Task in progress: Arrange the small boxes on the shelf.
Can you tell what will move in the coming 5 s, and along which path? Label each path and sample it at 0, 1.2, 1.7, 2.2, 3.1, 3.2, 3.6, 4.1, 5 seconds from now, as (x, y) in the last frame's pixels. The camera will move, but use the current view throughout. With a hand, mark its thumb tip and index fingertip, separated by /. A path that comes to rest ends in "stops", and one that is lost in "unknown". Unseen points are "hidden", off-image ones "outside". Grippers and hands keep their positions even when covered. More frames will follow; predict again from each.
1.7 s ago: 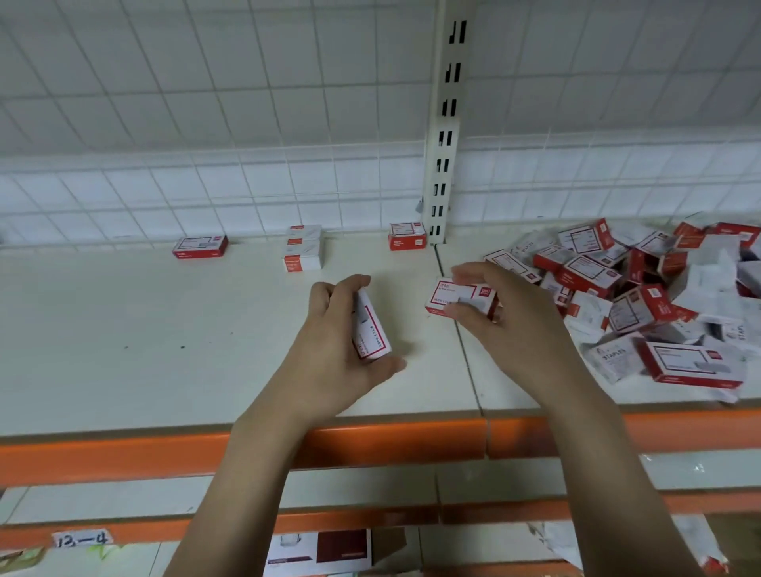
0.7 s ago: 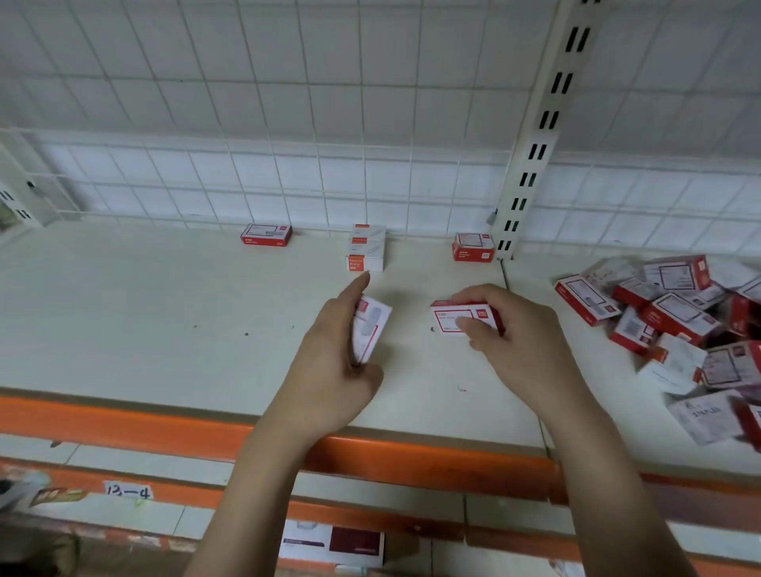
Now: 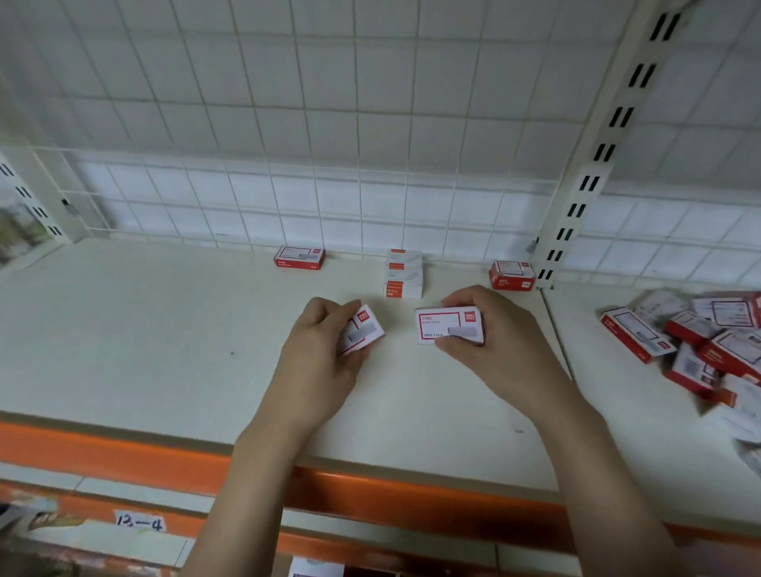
flat red and white staple box: (359, 330) (263, 253) (259, 252) stops
flat red and white staple box: (449, 325) (313, 319) (311, 318) (309, 284) (292, 271) stops
left hand: (359, 347)/(359, 301) (255, 255)/(268, 247) (251, 265)/(273, 249) (221, 269)/(247, 256) (250, 282)/(271, 264) (274, 291)/(296, 268) (415, 351)/(444, 316) (593, 416)/(606, 372) (648, 364)/(663, 313)
right hand: (439, 337)/(440, 307) (274, 321)/(291, 292) (291, 322)/(287, 301) (293, 283)/(287, 266) (305, 281)/(310, 258) (330, 287)/(337, 263) (509, 337)/(503, 306) (686, 401)/(672, 361) outside/(748, 354)

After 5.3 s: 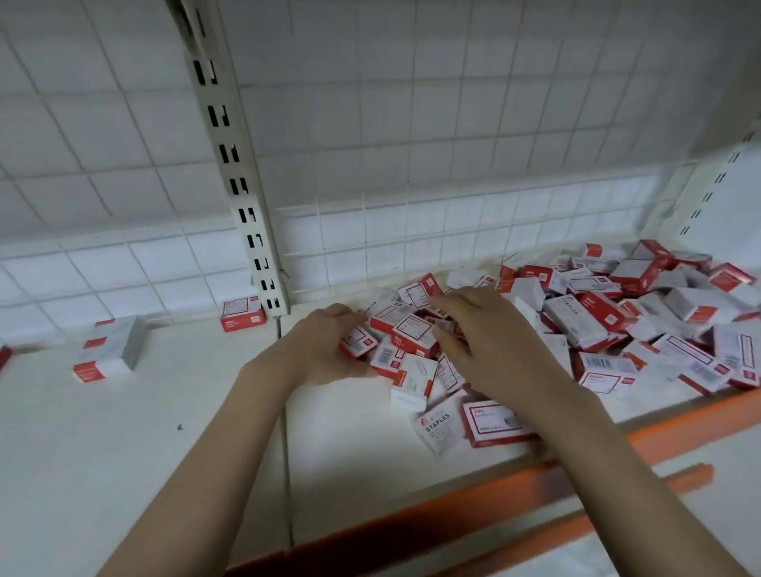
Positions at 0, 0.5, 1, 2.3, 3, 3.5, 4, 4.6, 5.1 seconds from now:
flat red and white staple box: (357, 340) (339, 364) (339, 401) (123, 438) (19, 438) (65, 407) stops
red and white paper clip box: (415, 334) (414, 333) (411, 327) (229, 391) (199, 403) (182, 389) (196, 331) (201, 320) (197, 319)
left hand: (382, 372)/(373, 318) (353, 371)/(336, 352) (361, 419)/(331, 389) (100, 482)/(66, 441) outside (22, 435)/(14, 394) (16, 429)/(6, 387) (24, 430)/(11, 387) (21, 426)/(4, 384)
right hand: (434, 323)/(423, 292) (417, 321)/(402, 295) (399, 338)/(427, 336) (206, 424)/(193, 372) (164, 427)/(164, 379) (155, 418)/(159, 376) (178, 357)/(184, 320) (184, 349)/(187, 309) (160, 358)/(171, 316)

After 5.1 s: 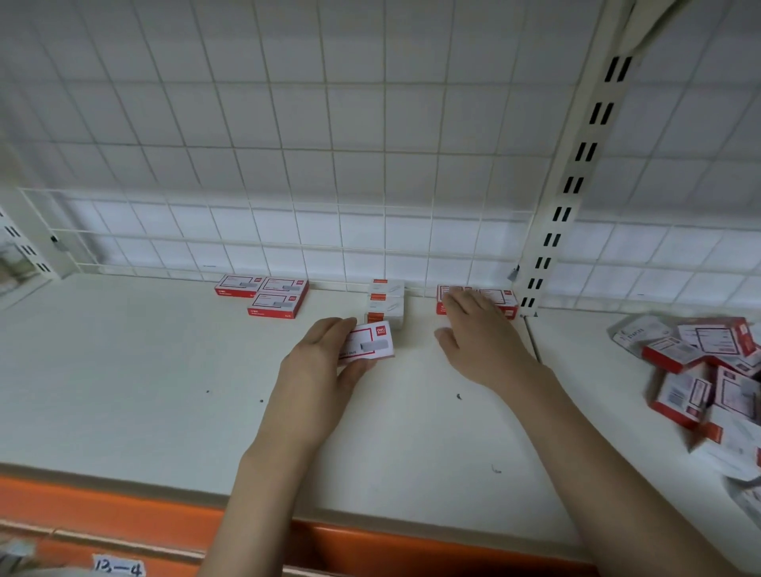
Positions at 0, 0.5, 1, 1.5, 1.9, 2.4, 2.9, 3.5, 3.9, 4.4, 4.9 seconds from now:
flat red and white staple box: (364, 341) (268, 326) (228, 336) (225, 318) (242, 302) (232, 301) stops
flat red and white staple box: (673, 353) (673, 353) (673, 353) (673, 353) (673, 353) (673, 353) (673, 353) (673, 353) (673, 353) (688, 349) (674, 339)
left hand: (365, 354)/(356, 317) (257, 329)/(255, 301) (191, 331)/(204, 321) (213, 339)/(220, 305) (228, 320)/(236, 290) (229, 321)/(238, 287) (367, 350)/(377, 313) (640, 422)/(636, 373) (698, 378)/(671, 339) (714, 360)/(659, 338) (679, 342)/(648, 323)
right hand: (437, 327)/(443, 291) (328, 307)/(341, 267) (276, 326)/(295, 287) (265, 330)/(288, 299) (265, 334)/(298, 304) (281, 330)/(307, 297) (423, 362)/(447, 322) (712, 419)/(718, 370) outside outside (760, 368)/outside

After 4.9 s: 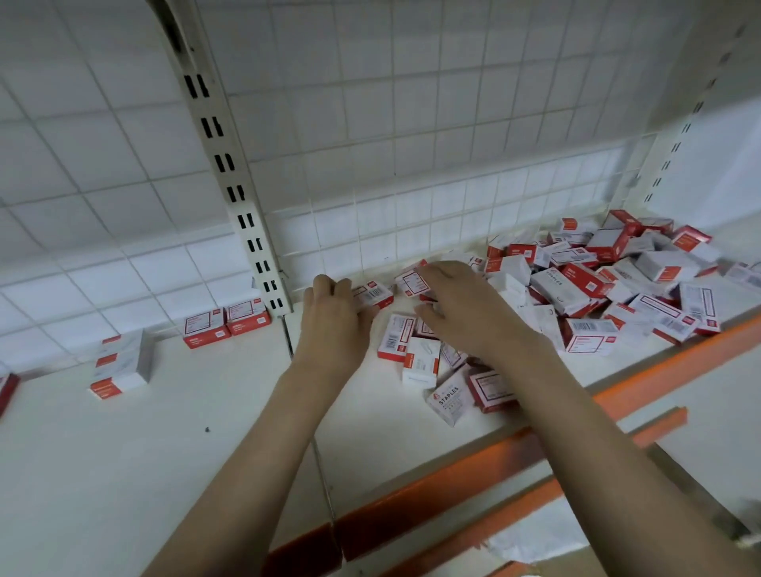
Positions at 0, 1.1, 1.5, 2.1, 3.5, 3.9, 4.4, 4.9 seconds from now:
flat red and white staple box: (370, 297) (309, 379) (203, 411) outside (46, 434) (28, 447) (9, 478) outside
red and white paper clip box: (414, 281) (380, 295) (303, 343) (215, 410) (202, 352) stops
left hand: (366, 300)/(348, 291) (325, 388)/(305, 372) (224, 421)/(197, 403) outside (63, 444)/(41, 411) (43, 455)/(43, 415) (1, 483)/(26, 465) outside
right hand: (416, 300)/(417, 259) (372, 308)/(377, 270) (282, 366)/(295, 336) (162, 423)/(144, 396) (178, 388)/(183, 343) (186, 388)/(191, 340) (147, 417)/(146, 362) (84, 429)/(90, 369)

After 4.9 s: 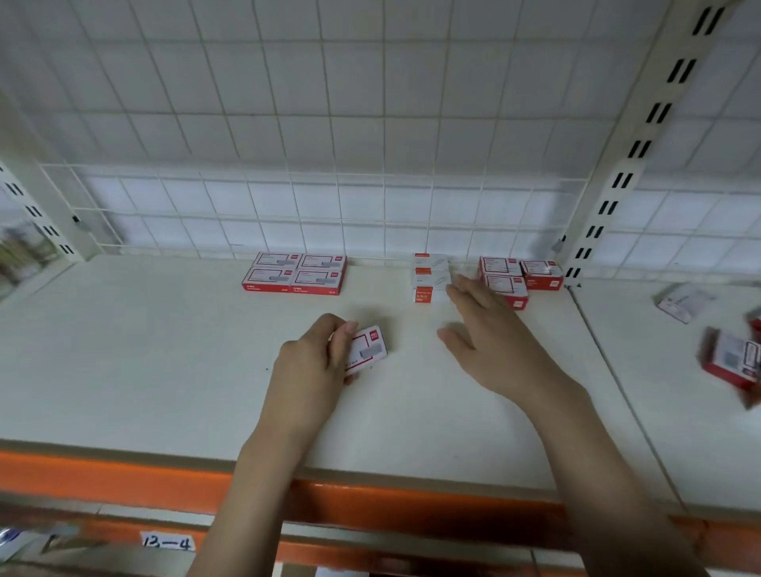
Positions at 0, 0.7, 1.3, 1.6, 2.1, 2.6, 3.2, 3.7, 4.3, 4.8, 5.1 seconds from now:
flat red and white staple box: (363, 350) (318, 346) (265, 303) (264, 297) stops
white and orange paper clip box: outside outside outside outside outside outside outside outside outside outside (751, 415)
left hand: (349, 319)/(352, 339) (341, 411)/(327, 370) (289, 329)/(280, 293) (282, 324)/(281, 286) (283, 323)/(284, 286) (353, 342)/(352, 294) (667, 412)/(649, 360) outside outside outside outside/(756, 373)
right hand: (439, 322)/(444, 275) (385, 335)/(399, 288) (370, 334)/(386, 290) (363, 331)/(380, 287) (361, 336)/(378, 291) (424, 361)/(454, 313) outside outside outside outside outside

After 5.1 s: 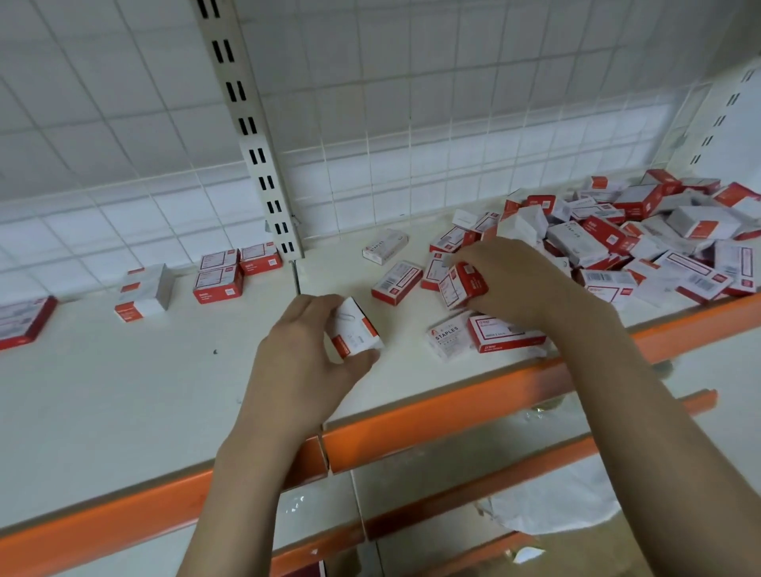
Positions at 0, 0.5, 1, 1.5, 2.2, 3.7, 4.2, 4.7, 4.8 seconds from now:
white and orange paper clip box: (353, 330) (295, 320) (104, 328) outside outside (137, 320) (143, 318) hidden hidden
red and white paper clip box: (461, 284) (401, 285) (241, 299) (146, 316) (128, 326) (204, 313) (233, 319) (266, 291) (263, 291)
left hand: (376, 348)/(351, 293) (321, 338)/(284, 291) (131, 343)/(94, 278) (4, 362)/outside (1, 367)/outside (125, 320)/(136, 290) (128, 337)/(136, 303) (151, 314)/(157, 272) (156, 314)/(160, 273)
right hand: (461, 290)/(446, 257) (396, 303)/(391, 259) (235, 323)/(203, 283) (123, 340)/(96, 288) (98, 350)/(79, 303) (186, 330)/(166, 288) (217, 339)/(198, 302) (258, 301)/(247, 270) (261, 303)/(254, 271)

